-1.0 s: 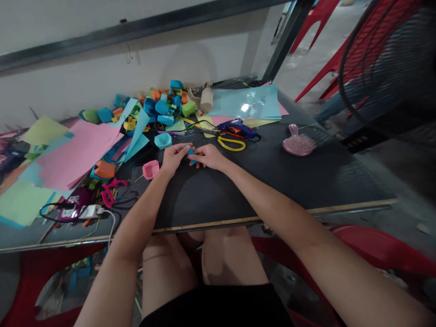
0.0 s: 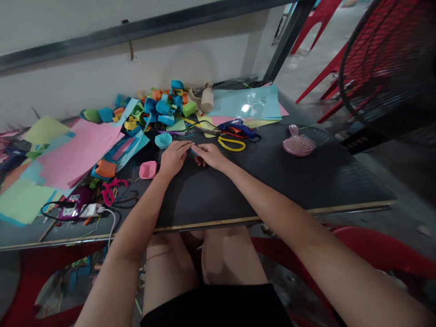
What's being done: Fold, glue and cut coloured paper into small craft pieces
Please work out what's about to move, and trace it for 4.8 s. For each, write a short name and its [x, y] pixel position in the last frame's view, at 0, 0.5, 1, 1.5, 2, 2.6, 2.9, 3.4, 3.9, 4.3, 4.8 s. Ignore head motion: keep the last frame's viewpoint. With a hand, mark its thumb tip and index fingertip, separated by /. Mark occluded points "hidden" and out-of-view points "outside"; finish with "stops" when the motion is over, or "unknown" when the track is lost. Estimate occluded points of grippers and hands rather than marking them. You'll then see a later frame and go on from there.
left hand: [184, 151]/[194, 145] [186, 150]/[192, 142] [188, 147]/[187, 141] [188, 146]/[189, 141] [193, 148]/[193, 142] [193, 148]/[196, 143] stops
right hand: [188, 147]/[195, 157] [198, 134]/[192, 154] [199, 137]/[200, 150] [194, 146]/[191, 144] [197, 144]/[193, 145] [198, 144]/[193, 141] [195, 147]/[190, 144] [194, 149]/[188, 145] [194, 151]/[189, 149] [191, 151]/[190, 151] [192, 150]/[192, 153]

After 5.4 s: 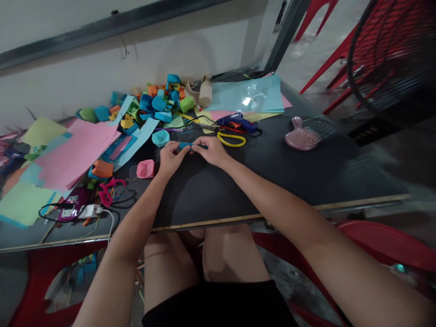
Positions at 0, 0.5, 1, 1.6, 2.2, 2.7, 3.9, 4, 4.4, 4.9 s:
small blue paper strip: [185, 144] [189, 146] [193, 156] [196, 147] [194, 146] [192, 151] [194, 151] [194, 151] [191, 149] [187, 148]
left hand: [189, 146]/[187, 149] [187, 147]/[188, 144] [186, 147]/[190, 140] [188, 149]/[194, 134] [192, 149]/[191, 142] [186, 143]/[186, 144] [189, 148]/[188, 145] stops
right hand: [191, 147]/[190, 151] [191, 149]/[188, 152] [190, 148]/[185, 153] [196, 144]/[188, 141] [191, 143]/[186, 144] [190, 146]/[185, 149] stops

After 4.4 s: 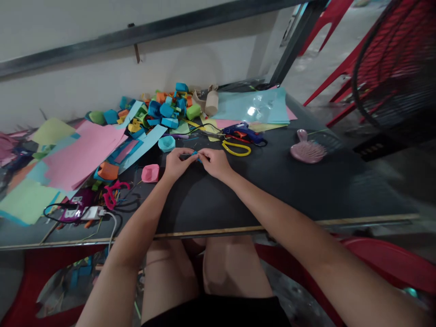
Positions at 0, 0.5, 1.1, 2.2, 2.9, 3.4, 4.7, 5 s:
left hand: [195, 156]/[194, 154] [191, 154]/[193, 154] [191, 155]/[194, 150] [186, 152]/[187, 151] [191, 152]/[189, 150] [192, 153]/[191, 150] [195, 160]/[195, 156] [196, 163]/[194, 162]

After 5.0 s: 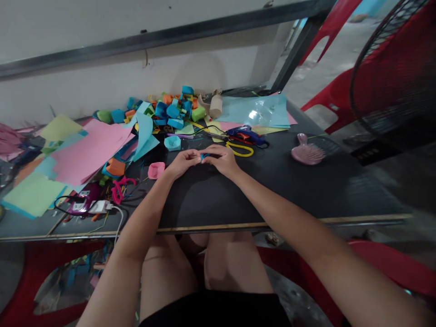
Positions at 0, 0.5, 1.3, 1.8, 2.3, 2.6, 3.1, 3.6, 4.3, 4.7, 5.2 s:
small blue paper strip: [202, 156] [201, 152] [202, 152] [203, 151] [198, 148] [201, 149] [203, 152] [204, 158] [204, 154] [202, 149] [203, 149]
left hand: [203, 160]/[200, 160] [204, 156]/[204, 152] [204, 156]/[201, 148] [205, 155]/[204, 148] [200, 148]/[201, 146] [200, 149]/[201, 150] [203, 151]/[203, 154] [205, 158]/[205, 161] [205, 157]/[205, 159] [201, 151]/[201, 151] [204, 152]/[203, 150]
right hand: [200, 161]/[199, 153] [202, 152]/[203, 151] [203, 151]/[204, 156] [203, 151]/[204, 156] [198, 157]/[201, 144] [202, 153]/[198, 150] [204, 152]/[203, 154] [203, 158]/[204, 158] [202, 157]/[201, 154] [204, 149]/[200, 149] [205, 147]/[203, 147]

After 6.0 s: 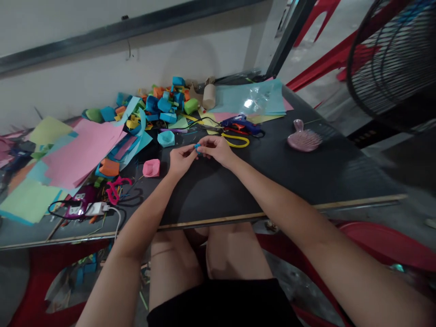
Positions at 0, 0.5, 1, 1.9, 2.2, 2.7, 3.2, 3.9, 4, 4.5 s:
small blue paper strip: [197, 148] [196, 145] [197, 148] [198, 148] [196, 145] [195, 144] [196, 143] [196, 145] [196, 146] [204, 140]
left hand: [201, 149]/[200, 148] [199, 146]/[197, 147] [197, 150]/[198, 150] [196, 151]/[200, 147] [194, 147]/[199, 145] [193, 148]/[195, 147] [196, 148]/[196, 147] [193, 149]/[194, 148] [194, 149]/[195, 149] [189, 149]/[192, 145]
right hand: [196, 149]/[197, 146] [199, 146]/[195, 145] [197, 151]/[196, 148] [198, 148]/[199, 147] [196, 146]/[201, 146] [194, 146]/[199, 147] [196, 147]/[200, 148] [194, 148]/[200, 150] [194, 149]/[201, 151] [201, 140]/[206, 143]

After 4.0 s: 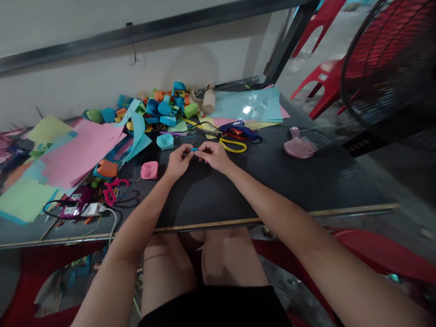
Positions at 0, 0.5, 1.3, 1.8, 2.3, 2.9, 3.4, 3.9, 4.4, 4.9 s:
small blue paper strip: [195, 150] [203, 144] [205, 139] [204, 137] [199, 145] [196, 148] [182, 139] [173, 142] [176, 143] [179, 142]
small pink paper box: [149, 170] [149, 170] [181, 155] [201, 155] [191, 163] stops
dark blue glue gun: [238, 129] [238, 129] [238, 129] [238, 129] [238, 129] [238, 129] [236, 127] [236, 123] [231, 120] [211, 130]
left hand: [192, 153]/[193, 152] [187, 152]/[191, 148] [180, 165]/[182, 160] [197, 150]/[193, 134] [196, 149]/[197, 142] [197, 153]/[199, 146] [182, 145]/[184, 139] [175, 145]/[174, 139] [178, 146]/[179, 142] [182, 144]/[181, 144]
right hand: [192, 153]/[199, 155] [200, 144]/[204, 147] [206, 143]/[206, 143] [203, 140]/[204, 140] [200, 144]/[197, 149] [198, 148]/[195, 151] [238, 132]/[247, 123] [234, 134]/[245, 123] [225, 132]/[230, 129] [206, 140]/[215, 139]

